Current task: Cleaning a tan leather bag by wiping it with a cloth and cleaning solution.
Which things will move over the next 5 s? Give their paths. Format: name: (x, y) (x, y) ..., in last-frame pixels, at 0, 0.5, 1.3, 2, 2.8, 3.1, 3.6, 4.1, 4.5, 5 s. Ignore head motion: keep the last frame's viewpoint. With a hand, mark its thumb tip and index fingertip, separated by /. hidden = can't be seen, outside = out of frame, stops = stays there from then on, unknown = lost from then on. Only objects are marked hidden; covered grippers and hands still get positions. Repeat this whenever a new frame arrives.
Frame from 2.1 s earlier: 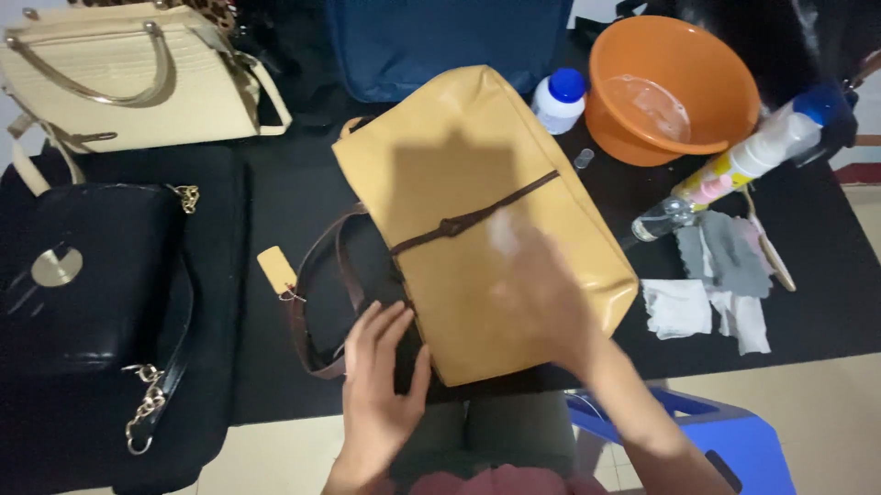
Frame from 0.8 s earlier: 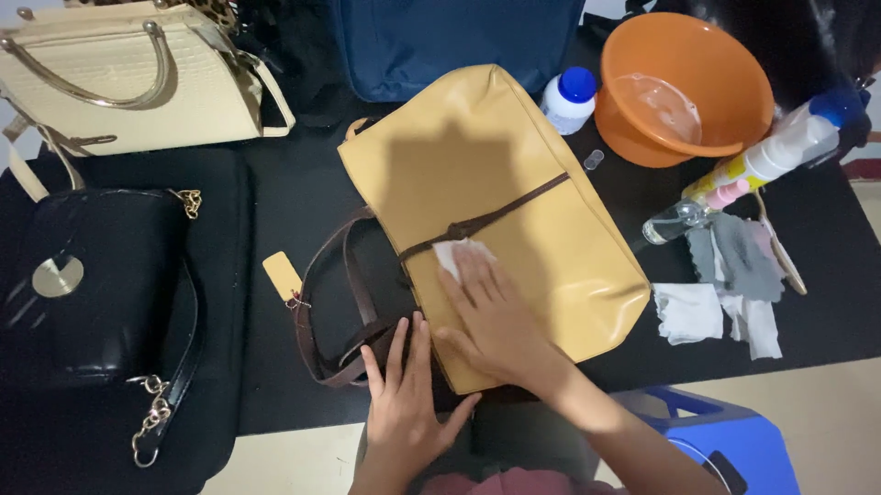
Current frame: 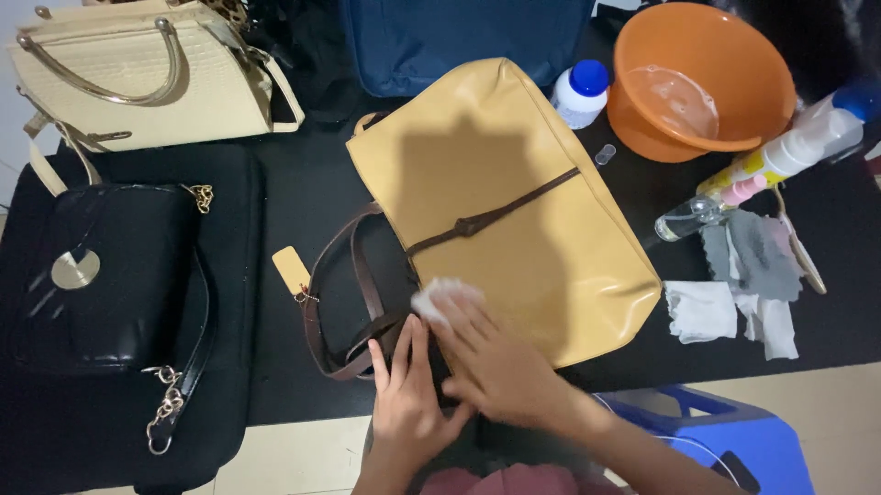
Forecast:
small white wiping cloth: (446, 301) (556, 272) (494, 302) (493, 239) (593, 208) (637, 270) (532, 358) (683, 295) (593, 326) (569, 330)
left hand: (478, 397)/(421, 327) (482, 389)/(419, 318) (459, 396)/(422, 316) (480, 388)/(412, 321) (479, 389)/(419, 316) (482, 392)/(421, 317) (485, 390)/(434, 320) (490, 393)/(450, 303) stops
right hand: (434, 384)/(420, 310) (537, 324)/(542, 268) (441, 391)/(455, 305) (433, 288)/(475, 231) (545, 250)/(571, 208) (575, 323)/(612, 268) (530, 408)/(517, 366) (592, 318)/(662, 286) (501, 359)/(565, 316) (470, 356)/(546, 307)

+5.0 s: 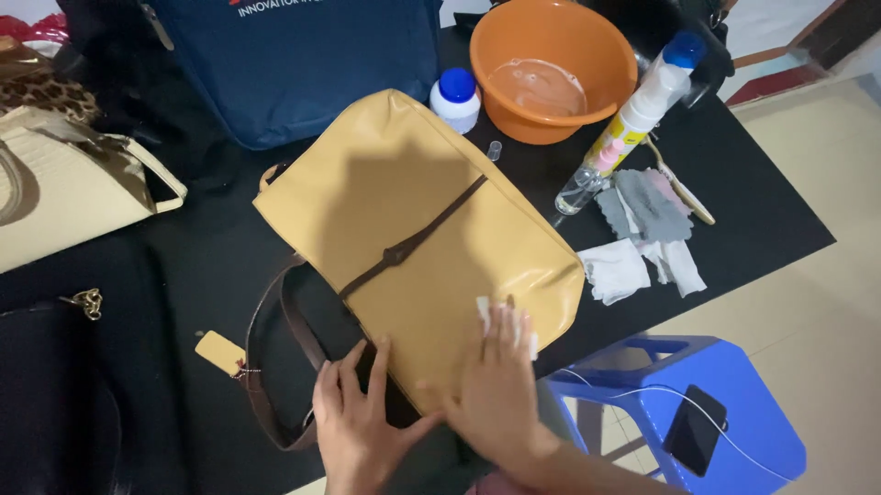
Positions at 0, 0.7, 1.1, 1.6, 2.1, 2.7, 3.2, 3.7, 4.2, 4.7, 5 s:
small white wiping cloth: (505, 327) (531, 255) (491, 228) (425, 270) (362, 341) (397, 375) (387, 356) (561, 288) (515, 340) (459, 371) (544, 264)
left hand: (445, 409)/(381, 340) (446, 409)/(380, 338) (448, 412)/(364, 347) (453, 413)/(361, 352) (442, 414)/(371, 368) (436, 405)/(353, 354) (427, 405)/(355, 351) (451, 412)/(352, 346) (451, 416)/(354, 347) (455, 407)/(356, 342) (455, 410)/(358, 340)
right hand: (419, 382)/(478, 312) (465, 298)/(514, 232) (482, 280)/(475, 218) (420, 311)/(410, 266) (362, 400)/(340, 357) (409, 452)/(376, 395) (388, 420)/(364, 373) (561, 336)/(547, 296) (537, 382)/(522, 354) (467, 419)/(436, 388) (499, 316)/(523, 263)

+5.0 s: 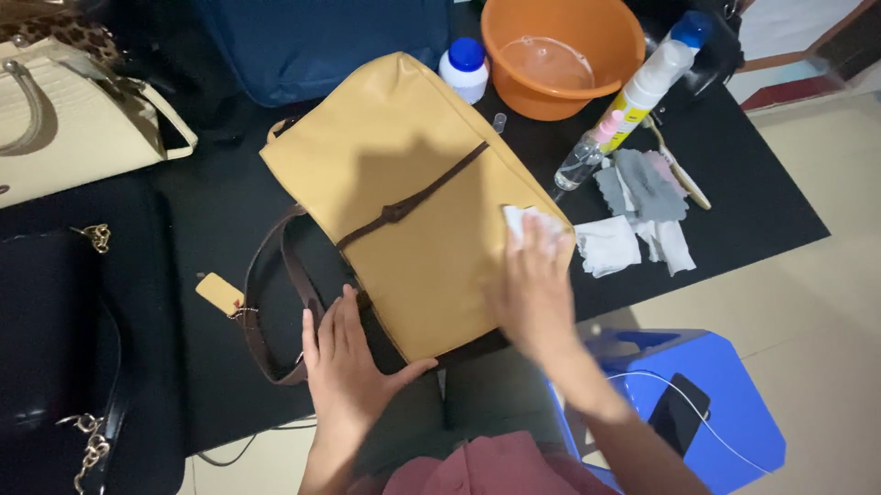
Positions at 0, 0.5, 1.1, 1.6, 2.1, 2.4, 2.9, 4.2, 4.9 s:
small white wiping cloth: (533, 230) (506, 293) (528, 248) (525, 239) (483, 247) (445, 260) (476, 239) (508, 199) (460, 198)
right hand: (486, 278)/(512, 226) (521, 339)/(511, 330) (472, 298)/(506, 244) (578, 242)/(537, 238) (475, 288)/(464, 240) (438, 305)/(423, 256) (464, 274)/(461, 266) (488, 226)/(482, 201) (414, 243)/(441, 202)

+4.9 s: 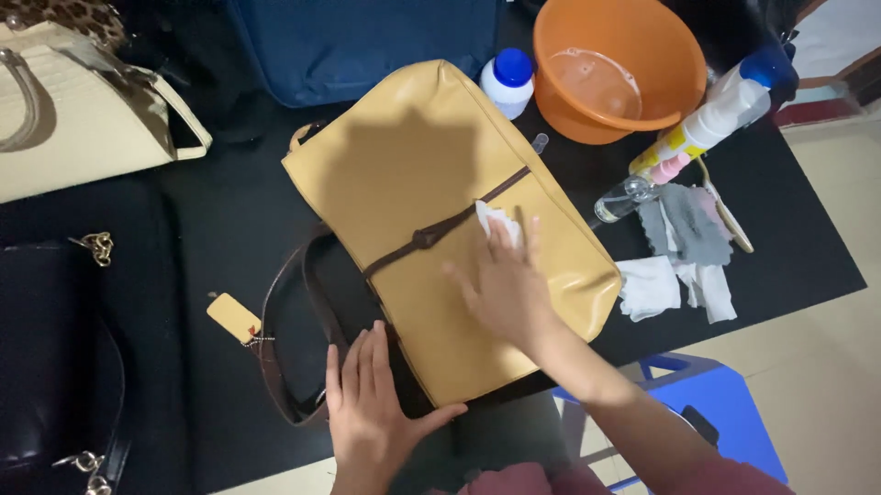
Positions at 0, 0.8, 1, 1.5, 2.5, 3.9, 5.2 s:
small white wiping cloth: (498, 226) (520, 180) (492, 206) (531, 174) (510, 192) (398, 273) (423, 320)
right hand: (446, 270)/(476, 226) (447, 206)/(520, 170) (417, 243)/(476, 204) (462, 199)/(521, 175) (468, 244)/(500, 189) (387, 340)/(384, 280) (411, 392)/(394, 333)

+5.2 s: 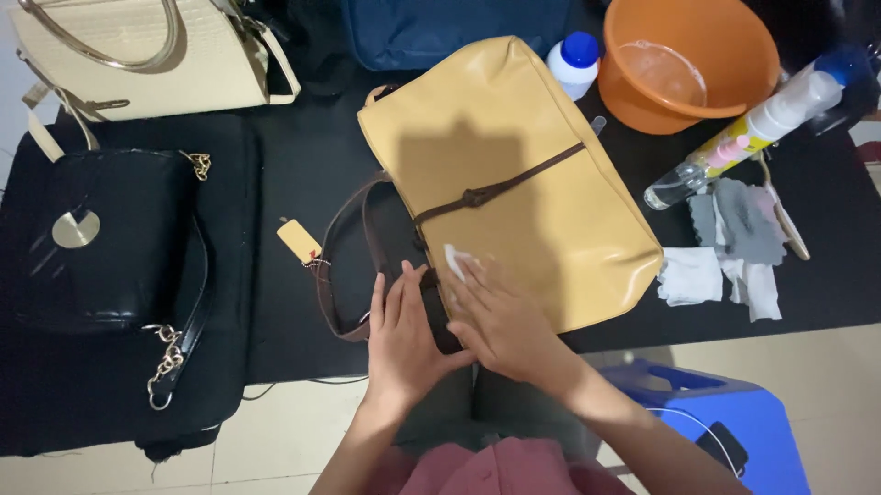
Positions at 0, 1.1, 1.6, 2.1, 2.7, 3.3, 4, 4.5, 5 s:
tan leather bag with brown straps: (504, 197) (504, 197) (504, 197) (504, 197) (500, 194) (492, 195) (489, 118) stops
small white wiping cloth: (461, 264) (660, 256) (636, 262) (558, 287) (519, 305) (514, 309) (496, 245) (489, 273) (483, 275)
left hand: (487, 348)/(411, 264) (505, 368)/(462, 296) unknown
right hand: (441, 327)/(433, 271) (728, 261)/(675, 241) (672, 280)/(643, 263) (537, 328)/(528, 280) (527, 343)/(506, 318) (550, 344)/(503, 318) (522, 284)/(477, 247) (483, 309)/(472, 271) (469, 306)/(459, 280)

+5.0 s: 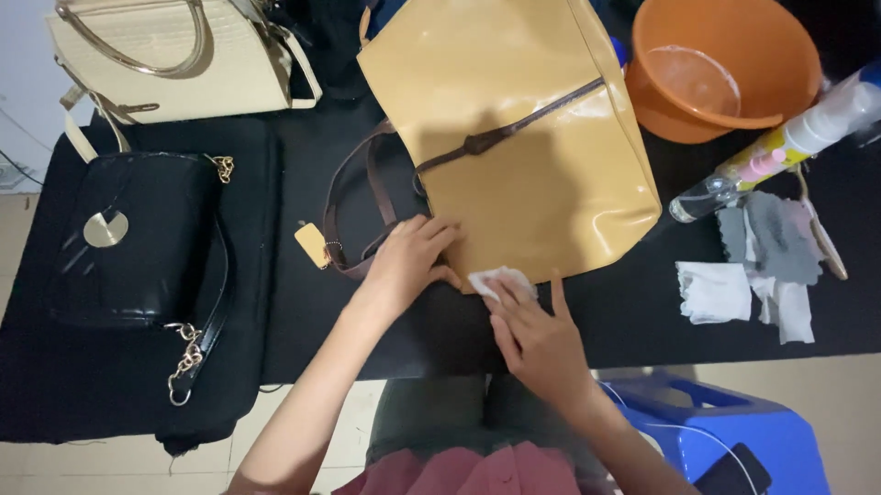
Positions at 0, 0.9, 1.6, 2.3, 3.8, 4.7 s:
small white wiping cloth: (501, 286) (496, 243) (519, 244) (458, 204) (456, 239) (481, 247)
left hand: (455, 279)/(457, 239) (455, 292)/(457, 237) (478, 295)/(444, 204) (472, 295)/(431, 198) (475, 292)/(432, 198) (476, 306)/(429, 196)
right hand: (485, 317)/(477, 290) (450, 295)/(473, 241) (478, 280)/(489, 238) (439, 241)/(436, 207) (441, 264)/(432, 236) (533, 237)/(512, 196)

